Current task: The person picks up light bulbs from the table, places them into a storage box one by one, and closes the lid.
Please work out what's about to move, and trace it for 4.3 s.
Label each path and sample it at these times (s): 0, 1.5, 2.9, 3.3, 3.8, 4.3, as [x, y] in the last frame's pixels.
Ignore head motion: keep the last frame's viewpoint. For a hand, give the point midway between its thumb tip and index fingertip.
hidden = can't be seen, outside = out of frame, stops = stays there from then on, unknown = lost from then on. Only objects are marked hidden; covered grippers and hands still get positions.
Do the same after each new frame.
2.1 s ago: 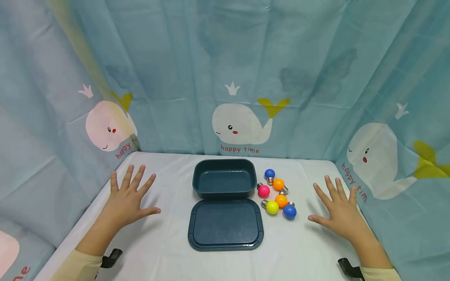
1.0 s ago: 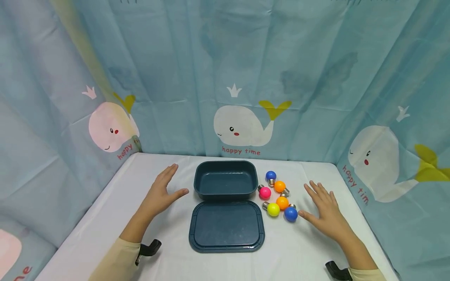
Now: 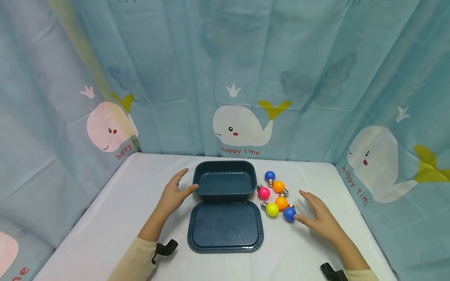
blue light bulb: [290, 214] [290, 214] [289, 214] [291, 212] [292, 204] [281, 188]
left hand: [186, 179] [192, 185] stops
right hand: [293, 206] [288, 211] [287, 214] [288, 211] [289, 203] [278, 188]

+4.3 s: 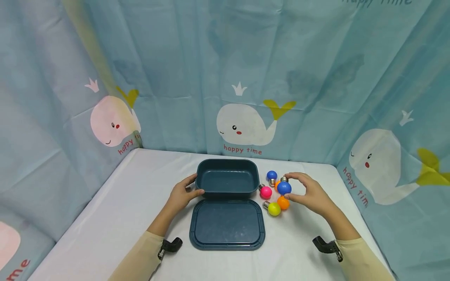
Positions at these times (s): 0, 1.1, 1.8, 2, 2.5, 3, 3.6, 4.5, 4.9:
blue light bulb: [284, 187] [250, 164] [227, 160] [222, 163] [215, 170] [211, 176] stops
right hand: [281, 187] [244, 162] [220, 159] [215, 162] [207, 170] [203, 175] [207, 168] [234, 172] [251, 187]

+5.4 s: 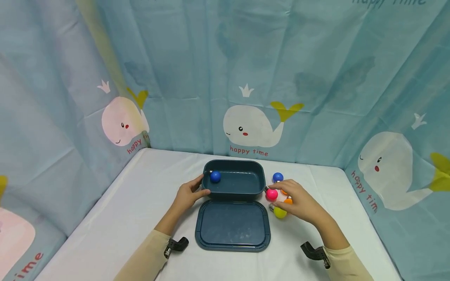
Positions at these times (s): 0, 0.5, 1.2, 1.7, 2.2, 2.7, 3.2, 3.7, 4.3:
yellow light bulb: [280, 212] [280, 212] [280, 212] [280, 211] [280, 210] [279, 206] [277, 199] [268, 188] [257, 175]
right hand: [267, 198] [274, 204] [275, 212] [274, 213] [275, 212] [274, 209] [273, 201] [265, 190] [254, 177]

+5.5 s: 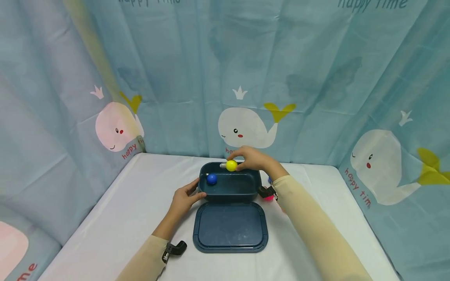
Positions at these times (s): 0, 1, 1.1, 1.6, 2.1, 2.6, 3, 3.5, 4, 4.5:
yellow light bulb: [231, 165] [221, 171] stops
right hand: [226, 165] [215, 171] [215, 172] [213, 174] [214, 175] [219, 171] [222, 171] [228, 176] [240, 186] [249, 192]

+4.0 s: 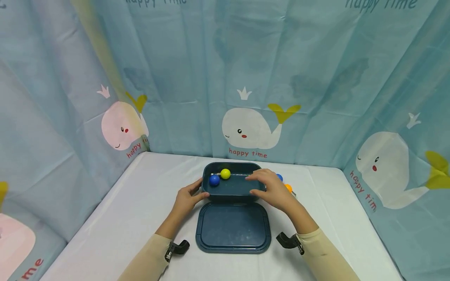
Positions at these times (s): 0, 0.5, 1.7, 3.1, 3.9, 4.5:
pink light bulb: [270, 197] [270, 197] [270, 197] [271, 195] [273, 191] [277, 185]
right hand: [243, 187] [252, 192] [270, 191] [269, 196] [271, 193] [275, 187]

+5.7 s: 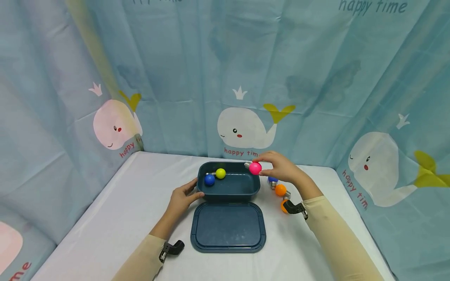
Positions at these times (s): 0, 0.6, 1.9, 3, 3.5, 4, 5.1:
pink light bulb: [255, 168] [238, 166] [224, 176] [221, 184] stops
right hand: [251, 169] [235, 166] [219, 175] [214, 183] [216, 177] [222, 172] [252, 180]

